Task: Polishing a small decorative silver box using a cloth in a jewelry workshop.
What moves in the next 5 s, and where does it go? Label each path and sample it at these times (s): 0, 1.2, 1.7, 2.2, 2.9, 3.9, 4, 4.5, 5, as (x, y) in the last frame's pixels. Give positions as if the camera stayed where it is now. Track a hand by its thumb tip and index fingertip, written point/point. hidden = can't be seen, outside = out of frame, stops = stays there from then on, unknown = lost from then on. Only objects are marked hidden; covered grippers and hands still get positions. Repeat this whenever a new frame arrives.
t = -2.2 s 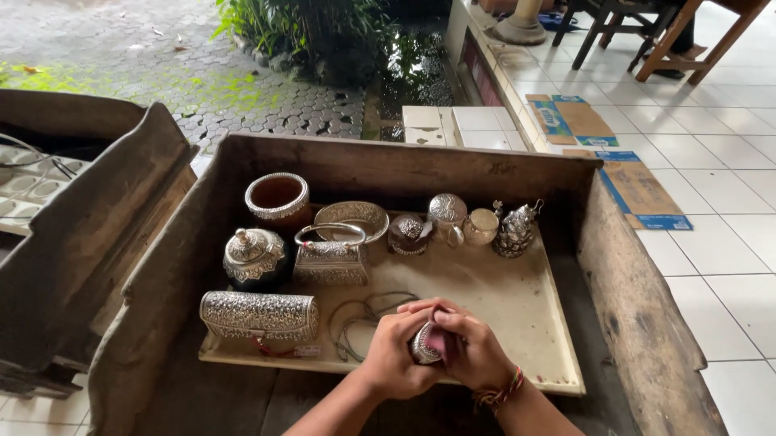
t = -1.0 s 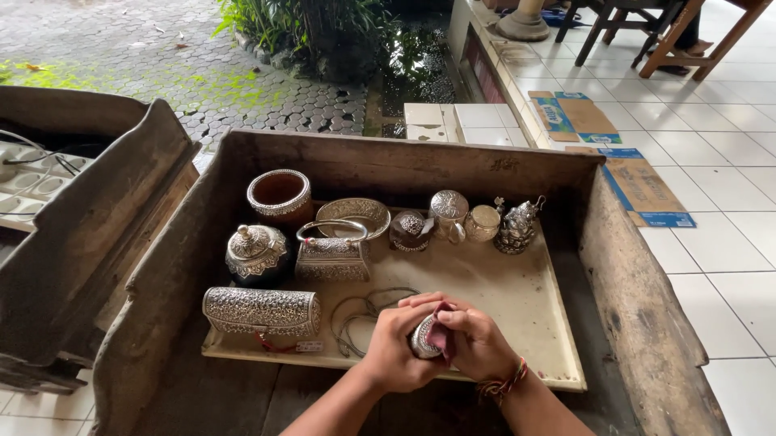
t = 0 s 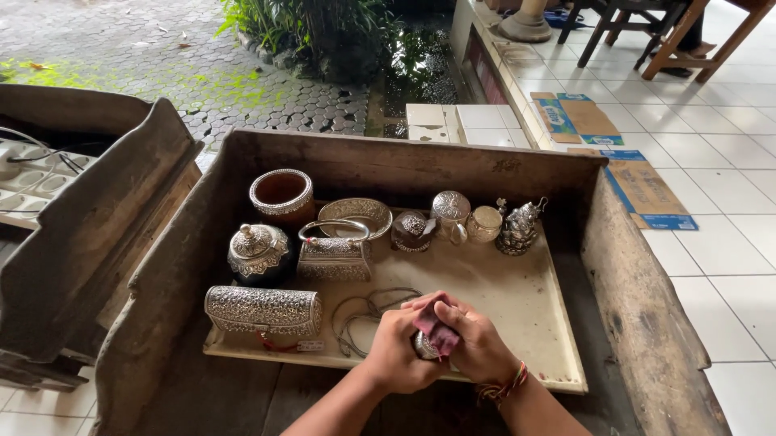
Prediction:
small engraved silver box: (426, 344) (437, 332) (440, 332) (443, 332) (440, 328) (424, 347) (421, 344) (433, 325) (434, 323)
maroon polishing cloth: (436, 327) (431, 362) (431, 365) (432, 361) (433, 344) (432, 339) (433, 338) (428, 346) (429, 346)
left hand: (452, 360)/(454, 314) (451, 367)/(458, 322) (453, 360)/(461, 319) (442, 348)/(464, 316) (447, 351)/(464, 321) (455, 357)/(464, 318) (452, 352)/(457, 313) (441, 354)/(456, 313) (440, 326)/(454, 312)
right hand: (438, 305)/(407, 309) (431, 356)/(413, 312) (430, 362)/(417, 299) (432, 348)/(421, 300) (436, 329)/(415, 313) (438, 318)/(413, 311) (437, 319)/(411, 313) (432, 340)/(407, 303) (435, 327)/(414, 299)

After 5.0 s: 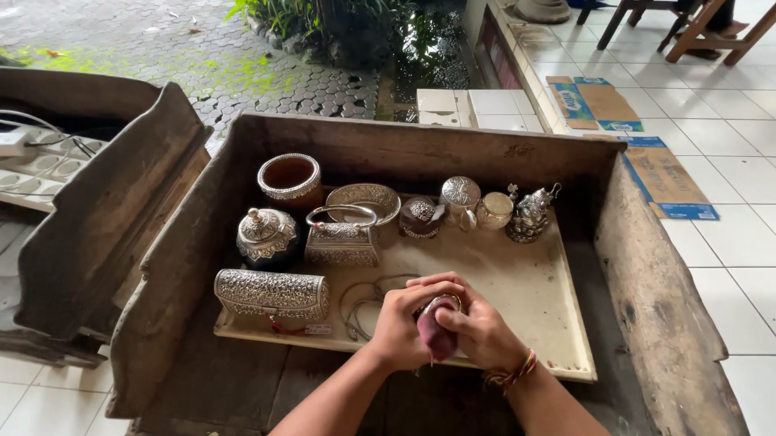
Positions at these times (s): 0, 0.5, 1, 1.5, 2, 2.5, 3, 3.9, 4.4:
small engraved silver box: (440, 309) (433, 320) (432, 294) (439, 294) (431, 320) (439, 326) (449, 316) (416, 310) (436, 283)
maroon polishing cloth: (435, 332) (439, 320) (428, 318) (433, 321) (436, 303) (435, 298) (448, 293) (424, 295) (431, 289)
left hand: (446, 312)/(461, 298) (449, 330)/(463, 296) (431, 318)/(436, 273) (442, 325)/(433, 285) (444, 323)/(432, 290) (450, 333)/(452, 287) (448, 326)/(447, 285) (426, 314)/(444, 286) (450, 298)/(455, 266)
right hand: (441, 313)/(421, 285) (441, 308)/(419, 282) (435, 312)/(421, 268) (442, 312)/(427, 269) (444, 290)/(422, 268) (446, 287)/(423, 270) (465, 272)/(433, 269) (434, 290)/(412, 280) (439, 287)/(422, 278)

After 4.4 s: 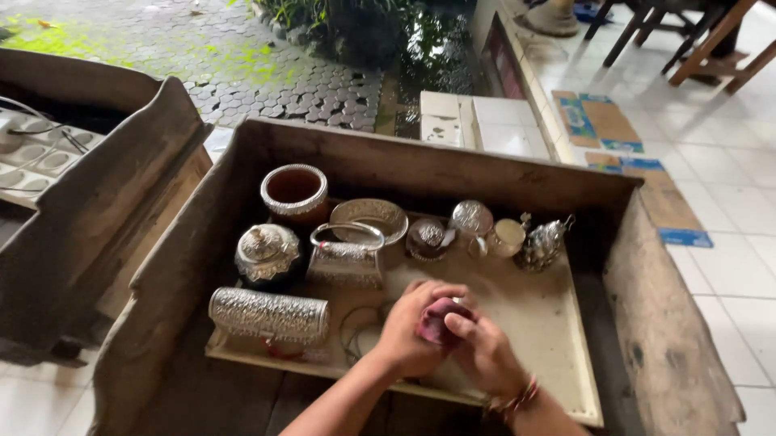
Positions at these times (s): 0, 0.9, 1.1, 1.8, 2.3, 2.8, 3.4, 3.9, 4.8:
small engraved silver box: (446, 315) (448, 320) (438, 325) (454, 333) (444, 325) (455, 321) (441, 314) (450, 343) (447, 314)
maroon polishing cloth: (440, 321) (435, 347) (417, 346) (433, 330) (441, 354) (441, 339) (428, 336) (457, 322) (470, 320)
left hand: (460, 332)/(467, 299) (453, 330)/(456, 306) (435, 354)/(442, 309) (448, 352)/(459, 315) (463, 336)/(450, 312) (459, 352)/(453, 310) (448, 346)/(443, 298) (442, 348)/(448, 304) (460, 381)/(441, 265)
right hand: (450, 319)/(431, 307) (442, 342)/(435, 309) (423, 336)/(425, 315) (447, 320)/(439, 318) (456, 357)/(433, 306) (454, 331)/(440, 311) (431, 338)/(436, 281) (478, 316)/(455, 316) (476, 314)/(482, 303)

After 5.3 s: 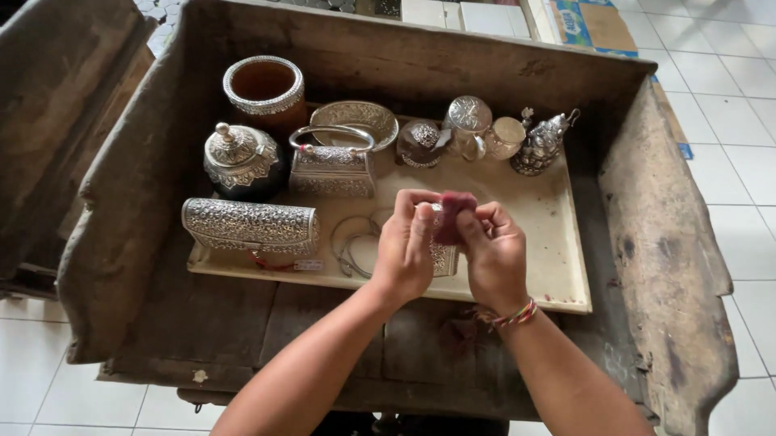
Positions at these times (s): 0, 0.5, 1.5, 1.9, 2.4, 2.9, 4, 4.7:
small engraved silver box: (439, 246) (423, 227) (403, 211) (382, 200) (392, 205) (414, 218) (418, 238) (419, 232)
maroon polishing cloth: (453, 216) (444, 224) (426, 227) (449, 280) (450, 262) (500, 192) (415, 231) (405, 243)
left hand: (425, 205)/(442, 202) (446, 219)/(421, 193) (379, 180)/(391, 180) (351, 169)/(369, 167) (367, 171)/(384, 166) (403, 180)/(413, 185) (418, 189)/(430, 215) (417, 191)/(422, 208)
right hand: (462, 214)/(463, 213) (453, 221)/(456, 217) (420, 249)/(424, 208) (435, 246)/(438, 250) (462, 250)/(461, 245) (510, 204)/(522, 210) (423, 316)/(423, 245) (420, 325)/(413, 257)

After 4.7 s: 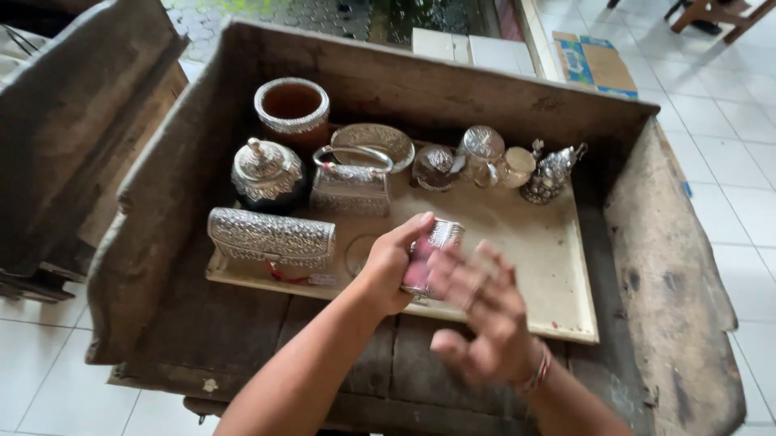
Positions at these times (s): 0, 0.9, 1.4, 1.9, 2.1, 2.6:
small engraved silver box: (433, 256) (438, 281) (435, 256) (434, 277) (424, 261) (429, 246)
maroon polishing cloth: (423, 265) (453, 251) (422, 279) (449, 246) (421, 261) (429, 245)
left hand: (432, 216)/(436, 233) (451, 231)/(444, 244) (437, 217)/(439, 239) (438, 224)/(460, 236) (423, 211)/(440, 244) (416, 206)/(427, 208)
right hand: (436, 345)/(431, 279) (466, 303)/(462, 258) (436, 341)/(423, 292) (453, 321)/(458, 257) (424, 350)/(439, 271) (420, 330)/(451, 261)

